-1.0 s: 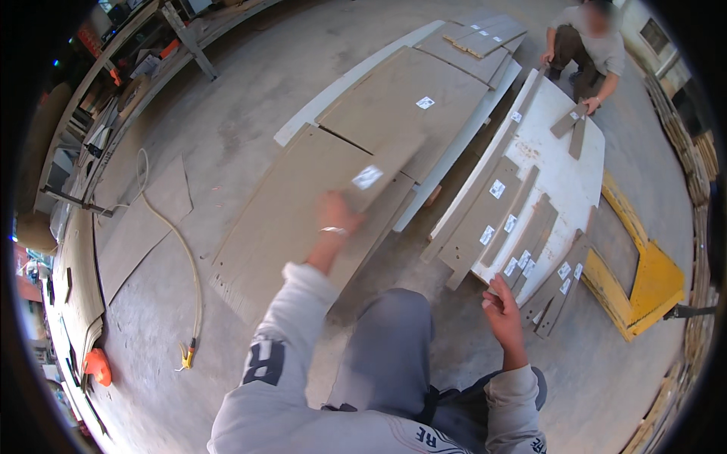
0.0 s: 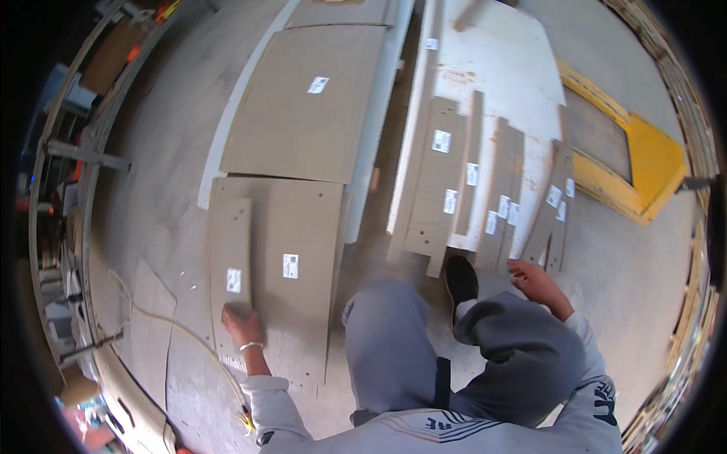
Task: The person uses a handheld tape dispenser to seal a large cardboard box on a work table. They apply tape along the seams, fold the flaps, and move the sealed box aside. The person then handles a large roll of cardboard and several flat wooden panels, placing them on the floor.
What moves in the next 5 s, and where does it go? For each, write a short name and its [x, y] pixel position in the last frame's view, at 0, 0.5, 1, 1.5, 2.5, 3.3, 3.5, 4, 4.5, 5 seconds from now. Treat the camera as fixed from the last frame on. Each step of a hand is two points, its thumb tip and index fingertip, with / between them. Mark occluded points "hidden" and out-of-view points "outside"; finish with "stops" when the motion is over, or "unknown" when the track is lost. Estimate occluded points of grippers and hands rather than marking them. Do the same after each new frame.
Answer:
brown wooden slat with label: [235, 259] [254, 202] [306, 120] [278, 102] [288, 111] [288, 111] [288, 111] [288, 111] [288, 111] [266, 185]
second brown wooden slat with label: hidden hidden [285, 87] [285, 87] [285, 87] [285, 87] [285, 87] [285, 87] [285, 87] [244, 173]
wide wooden slat with drilled holes: [434, 173] [434, 173] [434, 173] [434, 173] [459, 162] [445, 168] [452, 169] [392, 148] [293, 255] [301, 247]
narrow wooden strip with label: [451, 197] [451, 197] [451, 197] [451, 197] [481, 195] stops
second narrow wooden strip with label: [473, 168] [473, 168] [473, 168] [473, 168] [493, 173] stops
left hand: [252, 312]/[225, 302] [263, 253]/[235, 241] [301, 165]/[272, 152] [306, 126]/[282, 112] [445, 227]/[436, 196] [431, 233]/[418, 229] [430, 233]/[420, 228] [357, 237]/[352, 203] [298, 313]/[274, 294] [253, 209]/[229, 197]
right hand: [516, 282]/[512, 263] [457, 261]/[447, 244] [453, 264]/[444, 253] [458, 252]/[450, 237] [471, 259]/[475, 232] [482, 251]/[484, 224] [483, 250]/[484, 223] [481, 249]/[482, 224] [480, 253]/[478, 227] [483, 256]/[483, 231]

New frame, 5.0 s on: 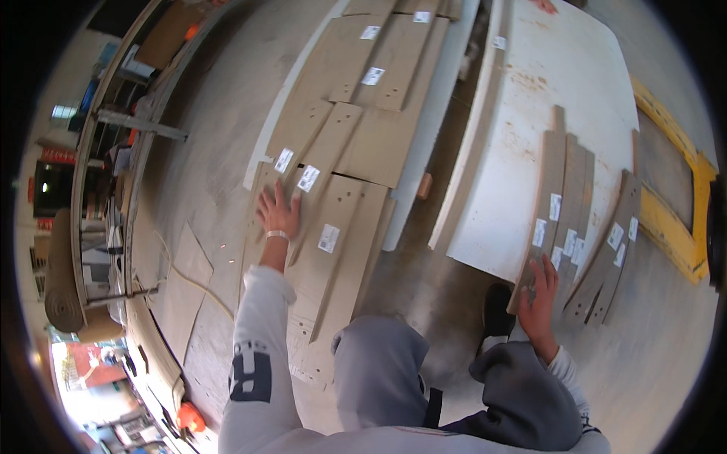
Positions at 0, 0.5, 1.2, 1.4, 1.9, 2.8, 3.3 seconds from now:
brown wooden slat with label: [310, 176] [292, 245] [298, 250] [298, 250] [298, 250] hidden hidden
second brown wooden slat with label: [285, 162] [277, 233] [279, 238] stops
brown wooden slat with end holes: [611, 241] [611, 241] [604, 251] [589, 241] [557, 196] [405, 75] [413, 68]
left hand: [295, 198]/[272, 183] [284, 281]/[268, 266] [344, 268]/[332, 242] [453, 281]/[454, 253] [516, 274]/[507, 258] [377, 134]/[371, 111] [439, 159]/[444, 133]
right hand: [527, 290]/[531, 262] [537, 294]/[551, 269] [599, 276]/[591, 254] [585, 269]/[574, 235] [530, 265]/[519, 241] [575, 279]/[584, 264] [579, 283]/[600, 273]

